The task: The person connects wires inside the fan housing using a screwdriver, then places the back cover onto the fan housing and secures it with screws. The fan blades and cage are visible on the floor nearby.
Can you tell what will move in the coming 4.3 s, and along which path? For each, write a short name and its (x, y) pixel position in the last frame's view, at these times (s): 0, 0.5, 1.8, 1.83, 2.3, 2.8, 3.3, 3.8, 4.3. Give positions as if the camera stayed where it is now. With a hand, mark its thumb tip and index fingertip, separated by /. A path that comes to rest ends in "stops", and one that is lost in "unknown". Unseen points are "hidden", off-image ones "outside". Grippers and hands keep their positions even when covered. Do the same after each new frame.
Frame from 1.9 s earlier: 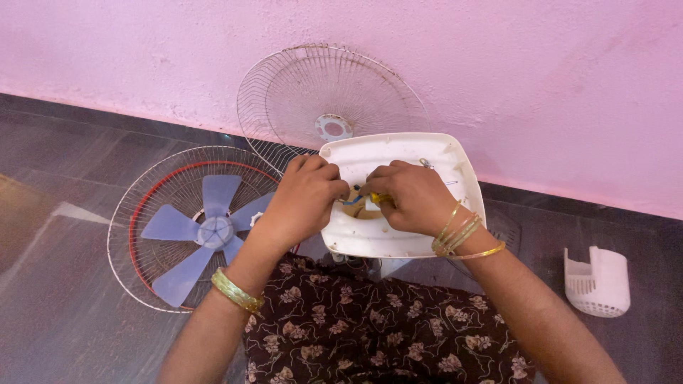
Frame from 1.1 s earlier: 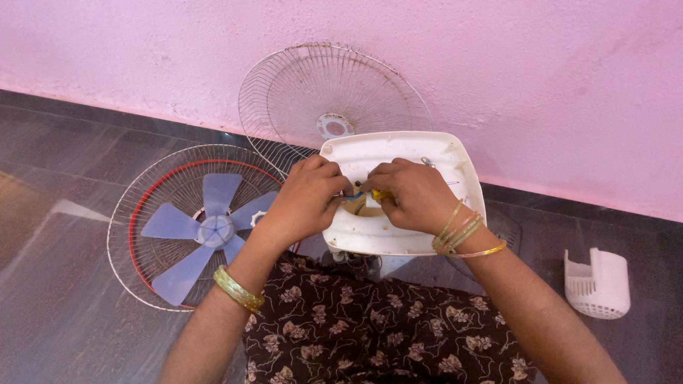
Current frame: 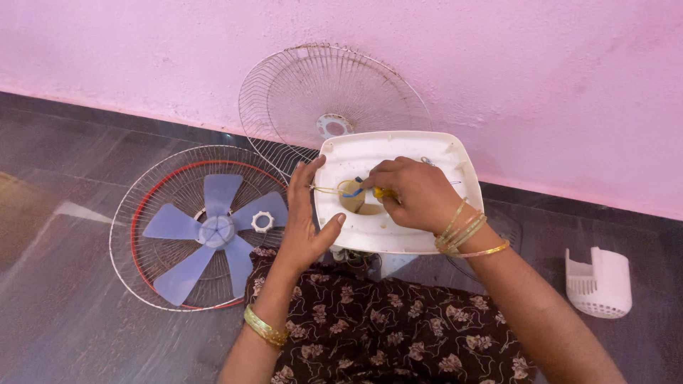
white fan base housing: (399, 193) (385, 181) (391, 183) (392, 183) (391, 184) (400, 190) (394, 189) (389, 184) (385, 182)
gray slotted cover plate: (502, 235) (502, 235) (502, 235) (502, 235) (502, 235) (502, 235) (505, 233) (513, 226) (581, 116)
yellow screwdriver: (382, 193) (419, 187) (458, 246) (454, 247) (438, 255) (423, 257) stops
left hand: (343, 220)/(317, 163) (333, 212)/(307, 157) (333, 209)/(301, 157) (333, 208)/(301, 158) (332, 208)/(300, 157) (337, 210)/(305, 159) (330, 207)/(300, 158) (322, 205)/(293, 158) (320, 207)/(296, 154)
right hand: (386, 199)/(366, 189) (408, 193)/(388, 176) (458, 234)/(453, 232) (454, 237)/(449, 235) (451, 242)/(454, 244) (470, 258)/(478, 258) (496, 253)/(496, 254) (511, 257)/(509, 250) (571, 204)/(598, 190)

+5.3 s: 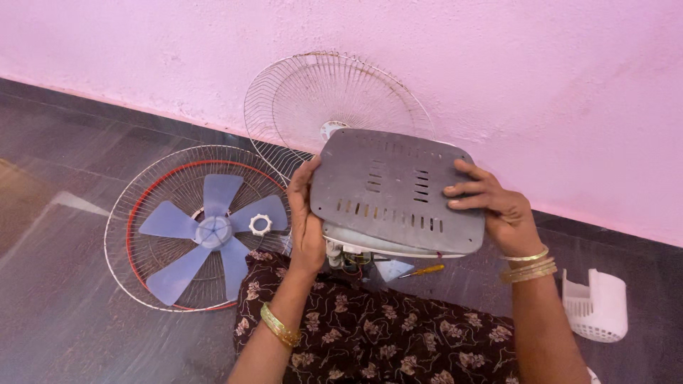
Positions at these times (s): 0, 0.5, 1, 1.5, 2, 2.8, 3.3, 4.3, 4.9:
left hand: (317, 204)/(309, 161) (312, 208)/(320, 175) (313, 215)/(327, 184) (325, 228)/(314, 179) (287, 164)/(301, 141) (333, 150)/(336, 134) (334, 169)/(338, 140) (419, 252)/(402, 192) (426, 268)/(426, 208)
right hand: (469, 207)/(455, 205) (470, 216)/(453, 185) (465, 211)/(453, 176) (466, 210)/(458, 164) (468, 205)/(468, 142) (464, 195)/(461, 141) (458, 190)/(453, 140) (452, 188)/(455, 143) (452, 191)/(459, 144)

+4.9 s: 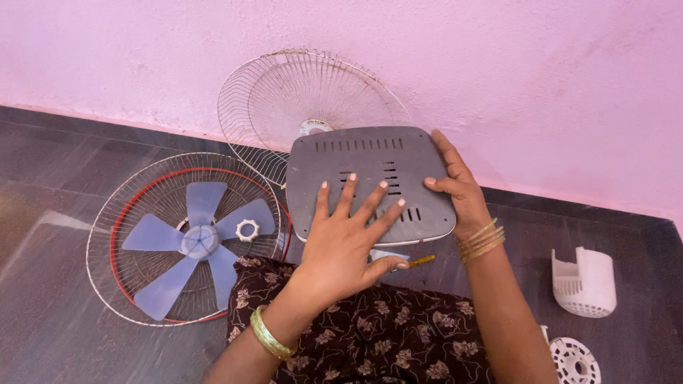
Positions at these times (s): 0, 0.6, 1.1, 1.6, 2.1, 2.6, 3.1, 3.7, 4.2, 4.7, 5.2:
white fan base housing: (370, 190) (378, 200) (376, 214) (374, 232) (366, 247) (362, 257) (360, 268) (356, 273) (362, 275) (358, 228) (355, 215)
gray slotted cover plate: (370, 186) (376, 196) (375, 210) (374, 230) (366, 248) (363, 262) (360, 275) (357, 281) (360, 277) (358, 227) (355, 212)
left hand: (406, 263)/(400, 203) (342, 202)/(301, 150) (328, 222)/(293, 183) (331, 245)/(293, 215) (323, 262)/(292, 235) (322, 281)/(287, 252) (411, 245)/(385, 213) (408, 258)/(391, 236) (416, 237)/(407, 217) (412, 195)/(421, 148) (412, 208)/(411, 168)
right hand: (427, 183)/(432, 134) (433, 198)/(432, 159) (439, 215)/(442, 164) (433, 239)/(443, 183) (424, 257)/(434, 198) (424, 271)/(433, 209) (419, 284)/(427, 223) (414, 289)/(415, 228) (427, 284)/(426, 223) (423, 230)/(432, 181) (420, 213)/(427, 171)

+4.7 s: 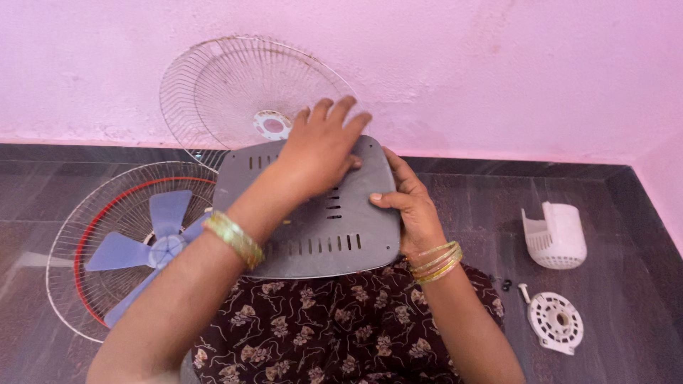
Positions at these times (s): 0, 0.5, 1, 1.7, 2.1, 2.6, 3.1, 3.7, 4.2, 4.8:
white fan base housing: (307, 209) (304, 196) (301, 189) (330, 184) (340, 181) (345, 182) (340, 182) (341, 184) stops
gray slotted cover plate: (307, 208) (304, 193) (301, 186) (329, 180) (340, 176) (345, 179) (340, 179) (341, 181) stops
left hand: (358, 167)/(360, 117) (360, 180)/(354, 139) (356, 192)/(355, 150) (387, 185)/(380, 138) (396, 181)/(388, 134) (398, 185)/(393, 137) (398, 185)/(393, 138) (398, 188)/(393, 140) (415, 224)/(397, 149) (415, 260)/(419, 180)
right hand: (372, 200)/(377, 149) (369, 184)/(372, 141) (382, 183)/(372, 169) (406, 170)/(399, 144) (415, 164)/(407, 139) (417, 170)/(413, 124) (477, 184)/(463, 177) (458, 188)/(444, 153) (395, 144)/(392, 112) (395, 142)/(391, 114)

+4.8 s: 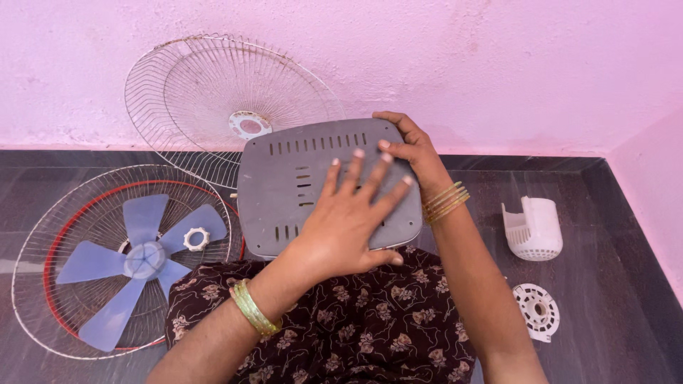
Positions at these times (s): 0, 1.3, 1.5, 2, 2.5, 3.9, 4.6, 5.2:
white fan base housing: (329, 192) (311, 186) (312, 185) stops
gray slotted cover plate: (329, 189) (309, 182) (311, 181) (314, 182) stops
screw with black rubber foot: hidden hidden hidden hidden (427, 133) (375, 124) stops
left hand: (400, 262)/(403, 182) (393, 260)/(376, 162) (394, 260)/(376, 162) (396, 261)/(379, 162) stops
right hand: (379, 145)/(374, 117) (479, 269)/(476, 255) (478, 273)/(474, 256) (471, 255)/(476, 246) (424, 145)/(427, 129) (385, 131)/(384, 122) (389, 122)/(381, 117) (422, 186)/(413, 175)

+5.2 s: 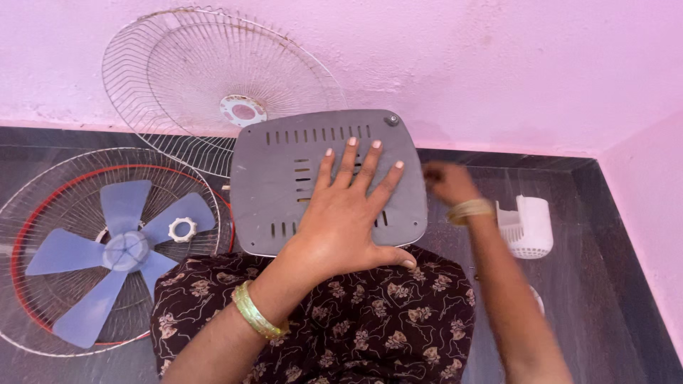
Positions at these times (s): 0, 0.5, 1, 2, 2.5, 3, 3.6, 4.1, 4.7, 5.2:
left hand: (413, 267)/(397, 163) (409, 268)/(391, 163) (415, 267)/(393, 162) (418, 255)/(394, 162) (419, 255)/(394, 162) (419, 256)/(393, 162) (420, 256)/(394, 162) (420, 257)/(393, 163) (416, 253)/(393, 162) (406, 218)/(389, 159)
right hand: (425, 182)/(417, 170) (411, 223)/(414, 218) (429, 213)/(430, 210) (434, 73)/(431, 64) (434, 76)/(424, 64) (411, 74)/(437, 65) (430, 82)/(418, 69) (407, 71)/(426, 67) (414, 51)/(443, 63) (434, 125)/(431, 100)

